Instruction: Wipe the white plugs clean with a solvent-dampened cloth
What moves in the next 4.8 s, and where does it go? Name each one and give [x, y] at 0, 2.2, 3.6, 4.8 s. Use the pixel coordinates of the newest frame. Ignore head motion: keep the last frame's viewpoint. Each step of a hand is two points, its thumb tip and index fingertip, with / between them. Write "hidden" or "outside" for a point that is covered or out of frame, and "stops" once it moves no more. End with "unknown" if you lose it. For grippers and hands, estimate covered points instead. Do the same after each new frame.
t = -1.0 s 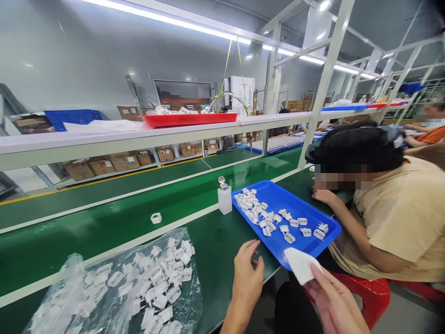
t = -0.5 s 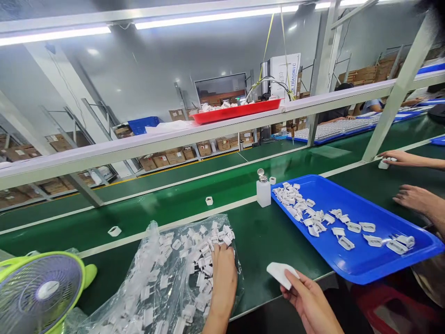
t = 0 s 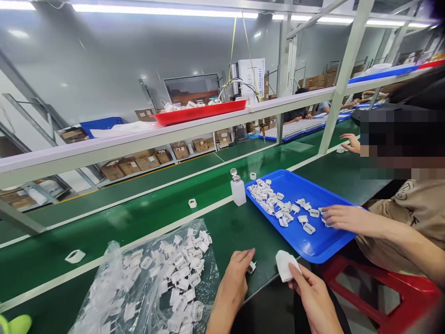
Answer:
white wiping cloth: [286, 265] [313, 280] [289, 285] [290, 292]
white two-pin plug: [251, 266] [261, 262] [282, 303] [283, 302]
left hand: [243, 269]/[258, 253] [264, 267]/[262, 256] [277, 300]/[280, 290] [276, 295]/[284, 299]
right hand: [289, 262]/[282, 261] [320, 267]/[309, 260] [291, 304]/[278, 295] [293, 306]/[279, 296]

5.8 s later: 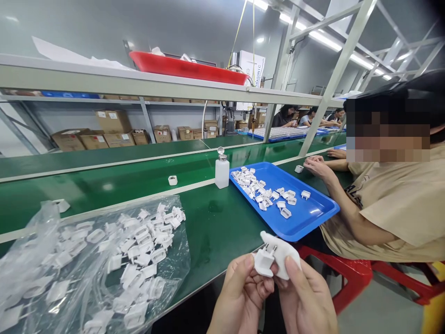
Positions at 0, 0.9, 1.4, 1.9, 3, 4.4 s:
white wiping cloth: [284, 254] [282, 244] [273, 248] [283, 255] [268, 254] [272, 247]
white two-pin plug: [264, 262] [262, 256] [262, 255] [256, 251] [258, 262] [262, 251]
left hand: [257, 253]/[270, 260] [258, 261]/[260, 252] [258, 261]/[261, 250] [255, 260]/[256, 247] [266, 264]/[259, 253] [261, 247]/[264, 248]
right hand: [285, 258]/[275, 257] [282, 250]/[274, 244] [277, 256]/[265, 259] [286, 249]/[278, 250] [272, 264]/[261, 256] [271, 259]/[263, 255]

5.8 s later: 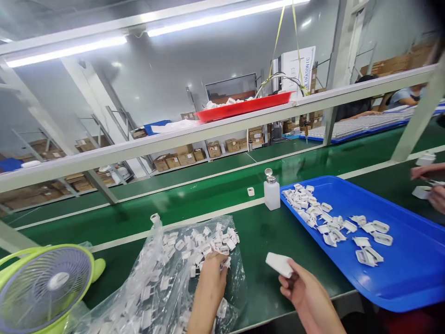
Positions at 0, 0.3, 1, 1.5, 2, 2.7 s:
white wiping cloth: [280, 263] [292, 266] [290, 268] [287, 268] [292, 284] [329, 296]
white two-pin plug: [226, 262] [250, 252] [281, 270] [283, 271] [283, 276] [307, 286]
left hand: [221, 268]/[230, 260] [251, 253]/[252, 253] [282, 272]/[288, 264] [276, 274]/[289, 265] [274, 278]/[289, 274] [310, 297]/[304, 279]
right hand: [290, 259]/[282, 262] [296, 263]/[289, 262] [296, 280]/[280, 264] [291, 274]/[280, 278] [303, 307]/[281, 281] [341, 304]/[322, 301]

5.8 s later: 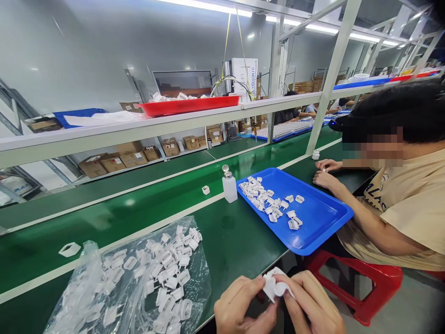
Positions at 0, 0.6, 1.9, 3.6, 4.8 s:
white wiping cloth: hidden [275, 259] [259, 267] [268, 272] [266, 268]
white two-pin plug: [269, 288] [246, 271] [249, 269] hidden [255, 289]
left hand: [267, 294]/[268, 280] [247, 276]/[246, 264] [248, 276]/[250, 263] unknown

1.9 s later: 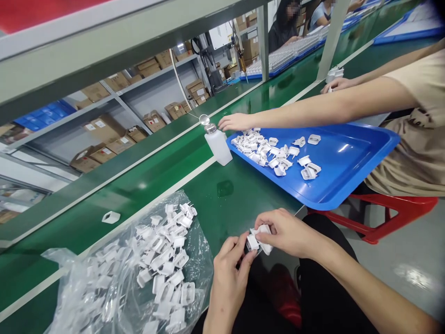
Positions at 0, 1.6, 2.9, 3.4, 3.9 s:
white wiping cloth: [264, 238] [278, 258] [275, 256] [277, 264] [284, 245]
white two-pin plug: [252, 241] hidden [260, 287] [263, 290] [263, 265]
right hand: [259, 234]/[261, 239] [284, 273]/[275, 256] [288, 271]/[273, 256] [282, 265]/[272, 267] [298, 234]/[282, 227]

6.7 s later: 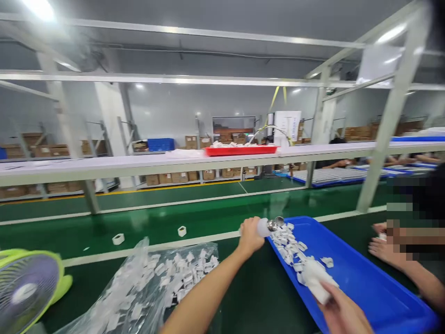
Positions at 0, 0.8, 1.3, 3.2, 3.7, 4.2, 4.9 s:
white wiping cloth: hidden [283, 253] [283, 252] hidden hidden outside [282, 317]
white two-pin plug: hidden hidden hidden [220, 261] [227, 256] [273, 281] [274, 307]
left hand: [267, 230]/[263, 223] [254, 236]/[268, 215] [255, 235]/[270, 216] [226, 262]/[225, 254] [227, 265]/[230, 261] [268, 280]/[274, 273] [269, 308]/[282, 304]

